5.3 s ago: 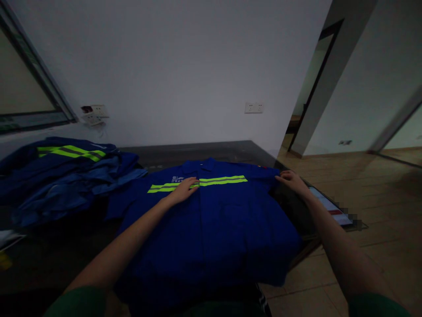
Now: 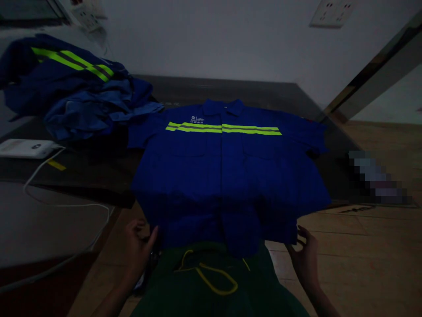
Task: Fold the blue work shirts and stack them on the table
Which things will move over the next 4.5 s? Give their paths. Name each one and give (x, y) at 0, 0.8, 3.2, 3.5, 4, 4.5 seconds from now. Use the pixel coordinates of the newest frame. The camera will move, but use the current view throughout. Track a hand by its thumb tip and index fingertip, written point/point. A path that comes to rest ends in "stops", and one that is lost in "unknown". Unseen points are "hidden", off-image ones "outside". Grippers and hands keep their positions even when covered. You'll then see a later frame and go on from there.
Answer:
blue work shirt with reflective stripes: (222, 169) (222, 168) (228, 169) (224, 166) (226, 160) (219, 152)
right hand: (283, 239)/(293, 226) (238, 257)/(231, 246) (169, 90)/(167, 92) (189, 92)/(188, 99) (191, 119)/(197, 119) (187, 105)/(195, 108)

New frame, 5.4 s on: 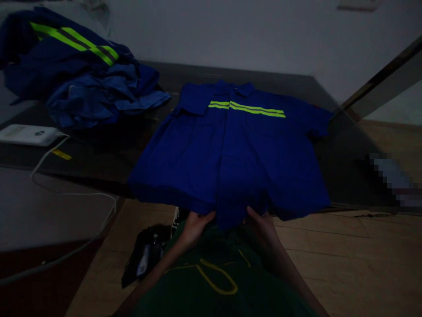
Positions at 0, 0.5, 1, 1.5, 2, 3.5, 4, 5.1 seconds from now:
blue work shirt with reflective stripes: (224, 148) (226, 147) (225, 151) (226, 154) (225, 156) (232, 155) (236, 158) (238, 159)
left hand: (214, 208)/(209, 200) (220, 217)/(217, 198) (226, 240)/(222, 221) (224, 213)/(215, 231) (172, 201)/(169, 196) (195, 232)/(195, 236) (193, 226)/(202, 219) (180, 201)/(184, 194)
right hand: (244, 206)/(245, 199) (243, 213)/(244, 208) (295, 210)/(296, 208) (324, 224)/(319, 223) (297, 165)/(298, 181) (234, 95)/(220, 90) (249, 115)/(235, 107) (253, 114)/(250, 112)

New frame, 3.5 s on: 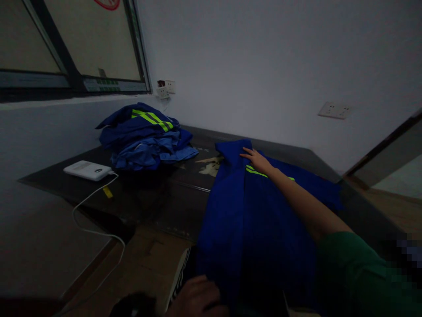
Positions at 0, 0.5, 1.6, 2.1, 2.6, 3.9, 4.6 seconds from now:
blue work shirt with reflective stripes: (254, 216) (255, 218) (256, 219) (252, 218) (254, 223) (253, 199) (256, 200)
left hand: (221, 312)/outside (206, 302)/(218, 293) (198, 261)/(198, 251) (212, 265)/(211, 259) (200, 278)/(207, 275) (239, 229)/(239, 203) (234, 228)/(243, 206)
right hand: (251, 161)/(240, 155) (263, 177)/(251, 168) (268, 177)/(264, 175) (224, 194)/(221, 183) (225, 202)/(222, 192) (218, 146)/(222, 148) (235, 157)/(233, 154)

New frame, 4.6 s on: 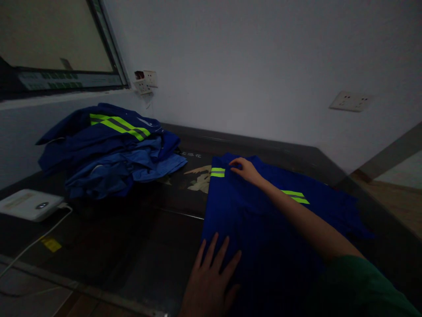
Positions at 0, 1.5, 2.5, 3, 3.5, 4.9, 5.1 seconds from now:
blue work shirt with reflective stripes: (260, 238) (248, 232) (251, 234) (255, 239) stops
left hand: (232, 285)/(243, 253) (227, 168)/(224, 161) (232, 172)/(232, 166) (240, 191)/(246, 192) (246, 214)/(247, 207) (249, 213)/(249, 212) (249, 214)/(248, 206)
right hand: (232, 170)/(229, 166) (263, 179)/(263, 177) (261, 205)/(256, 197) (249, 209)/(245, 208) (247, 210)/(245, 211) (257, 227)/(247, 220) (262, 220)/(251, 217)

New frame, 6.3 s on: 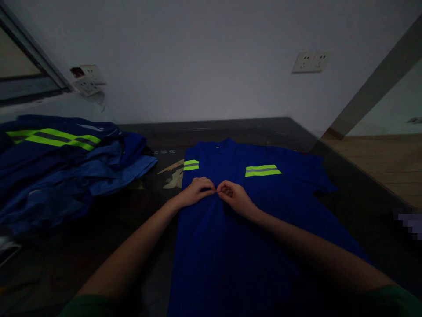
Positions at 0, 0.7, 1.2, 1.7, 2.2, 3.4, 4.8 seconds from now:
blue work shirt with reflective stripes: (229, 218) (229, 219) (230, 214) (228, 209) (228, 205) (230, 221) (229, 214)
left hand: (216, 193)/(216, 194) (215, 192)/(218, 188) (211, 175)/(205, 162) (207, 160)/(202, 152) (204, 155)/(200, 148) (231, 187)/(231, 179) (304, 156)/(302, 152)
right hand: (219, 194)/(217, 193) (224, 211)/(215, 202) (227, 215)/(215, 203) (225, 210)/(214, 199) (223, 200)/(213, 189) outside/(389, 305) unknown

